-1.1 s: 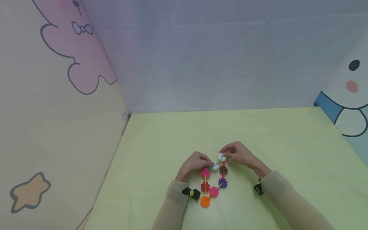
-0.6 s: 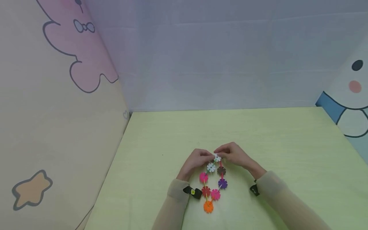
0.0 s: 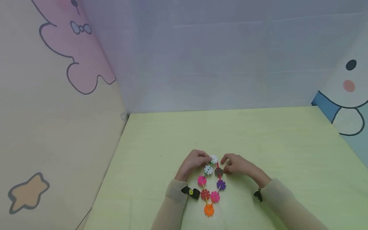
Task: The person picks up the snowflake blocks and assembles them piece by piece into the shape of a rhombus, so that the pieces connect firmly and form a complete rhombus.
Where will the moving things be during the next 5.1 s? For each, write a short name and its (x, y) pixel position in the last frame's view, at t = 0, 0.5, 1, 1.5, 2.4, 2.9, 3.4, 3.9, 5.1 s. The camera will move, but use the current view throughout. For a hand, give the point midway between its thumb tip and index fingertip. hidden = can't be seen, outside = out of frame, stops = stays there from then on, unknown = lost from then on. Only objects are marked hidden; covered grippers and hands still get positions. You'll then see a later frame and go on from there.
colorful snowflake block assembly: (211, 184) (212, 184) (213, 185) (213, 185) (216, 181) (217, 180) (217, 182) (218, 179) (220, 167)
left hand: (211, 160) (210, 160) (210, 160) (210, 161) (211, 156) (212, 156) (212, 158) (212, 155) (212, 153)
right hand: (222, 167) (219, 170) (219, 170) (219, 170) (219, 164) (219, 164) (219, 165) (219, 161) (223, 152)

